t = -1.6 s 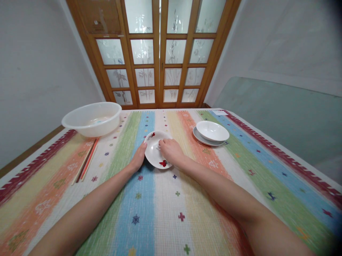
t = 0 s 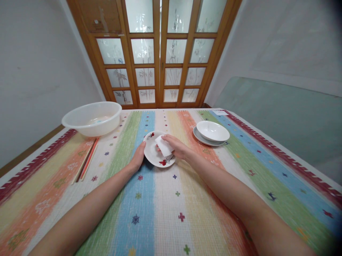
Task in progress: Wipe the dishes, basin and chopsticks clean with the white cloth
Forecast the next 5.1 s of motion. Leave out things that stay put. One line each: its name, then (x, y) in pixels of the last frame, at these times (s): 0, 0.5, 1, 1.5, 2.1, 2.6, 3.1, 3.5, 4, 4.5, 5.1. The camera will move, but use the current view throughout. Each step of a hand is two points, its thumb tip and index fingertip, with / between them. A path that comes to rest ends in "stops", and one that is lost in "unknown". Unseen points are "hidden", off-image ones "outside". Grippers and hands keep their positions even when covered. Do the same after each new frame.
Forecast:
white bowl with red flowers: (160, 149) (161, 151) (166, 156) (165, 155) (164, 154) (164, 153) (164, 152) (164, 152) hidden hidden (161, 151)
white cloth: (164, 146) (166, 137) (159, 138) (163, 135) (162, 136) (155, 144) (153, 147) (162, 137) (153, 158) stops
left hand: (146, 141)/(153, 142) (147, 143)/(153, 140) (151, 147)/(158, 143) (151, 146)/(157, 141) (149, 145)/(156, 141) stops
right hand: (161, 139)/(159, 140) (165, 138)/(164, 136) (163, 142)/(159, 140) (167, 139)/(163, 135) (167, 139)/(162, 137) (160, 145)/(156, 143) (156, 148)/(153, 146) (166, 140)/(163, 138) (156, 158)/(152, 158) (157, 157)/(152, 159) (159, 156)/(153, 160)

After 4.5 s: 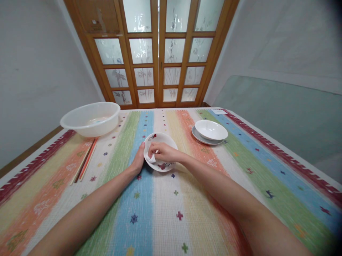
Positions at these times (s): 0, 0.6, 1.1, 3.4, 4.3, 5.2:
white cloth: (153, 158) (153, 157) (150, 148) (163, 155) (158, 142) (157, 141)
right hand: (155, 156)/(150, 159) (158, 156)/(151, 160) (155, 149)/(148, 149) (167, 152)/(162, 156) (161, 143)/(161, 143) (161, 144)/(159, 143)

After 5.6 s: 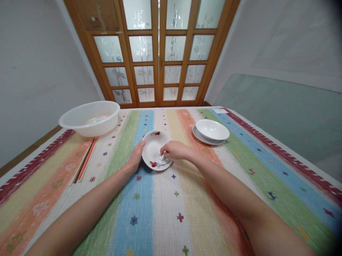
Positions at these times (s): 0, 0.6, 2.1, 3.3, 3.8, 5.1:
white bowl with red flowers: (158, 151) (158, 151) (158, 151) (159, 152) (162, 159) (154, 147)
white cloth: (163, 156) (163, 155) (162, 148) (161, 141) (154, 144) (154, 161)
right hand: (166, 155)/(162, 156) (167, 154)/(163, 155) (166, 147)/(163, 149) (163, 142)/(164, 143) (156, 148)/(157, 149) (155, 160)/(151, 160)

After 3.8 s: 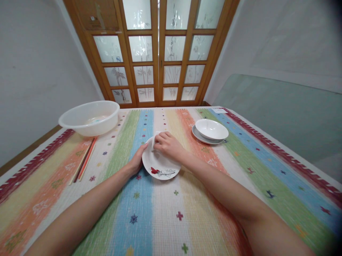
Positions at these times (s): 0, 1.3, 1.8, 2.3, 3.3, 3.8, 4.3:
white bowl with red flowers: (161, 158) (154, 146) (162, 158) (153, 146) (162, 158) (152, 145) (156, 148)
white cloth: (154, 144) (154, 160) (152, 146) (156, 154) (153, 146) (159, 151) (160, 150)
left hand: (148, 143)/(154, 146) (140, 142)/(145, 139) (148, 145)/(153, 145) (141, 141)/(146, 140) (147, 144)/(153, 144) (139, 141)/(144, 137) (145, 144)/(149, 138)
right hand: (156, 147)/(157, 148) (155, 160)/(151, 160) (155, 148)/(154, 148) (159, 153)/(155, 152) (156, 148)/(155, 149) (162, 150)/(159, 151) (162, 148)/(160, 148)

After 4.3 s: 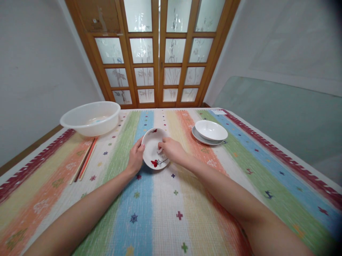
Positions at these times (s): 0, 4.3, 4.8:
white bowl with red flowers: (156, 149) hidden (163, 165)
white cloth: (160, 150) (153, 158) (152, 148)
right hand: (162, 149)/(160, 149) (154, 159)/(152, 158) (156, 152)/(153, 153)

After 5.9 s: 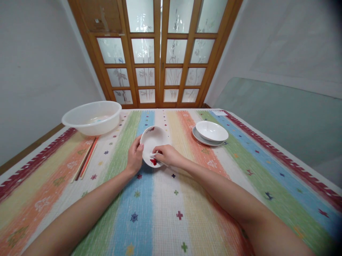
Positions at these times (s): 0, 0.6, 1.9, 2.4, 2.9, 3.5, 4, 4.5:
white bowl with red flowers: (154, 146) (161, 159) hidden (158, 151) (162, 154) (165, 155) (163, 155) (162, 155)
white cloth: (154, 156) (153, 144) (150, 154) (159, 136) (147, 153) (159, 136) (149, 159) (148, 154)
left hand: (143, 143)/(146, 136) (150, 145)/(156, 142) unknown
right hand: (156, 156)/(154, 155) (158, 149)/(155, 148) (153, 154)/(150, 154) (163, 140)/(160, 139) (154, 155)/(147, 154) (163, 142)/(157, 138) (154, 157)/(149, 157) (154, 154)/(148, 154)

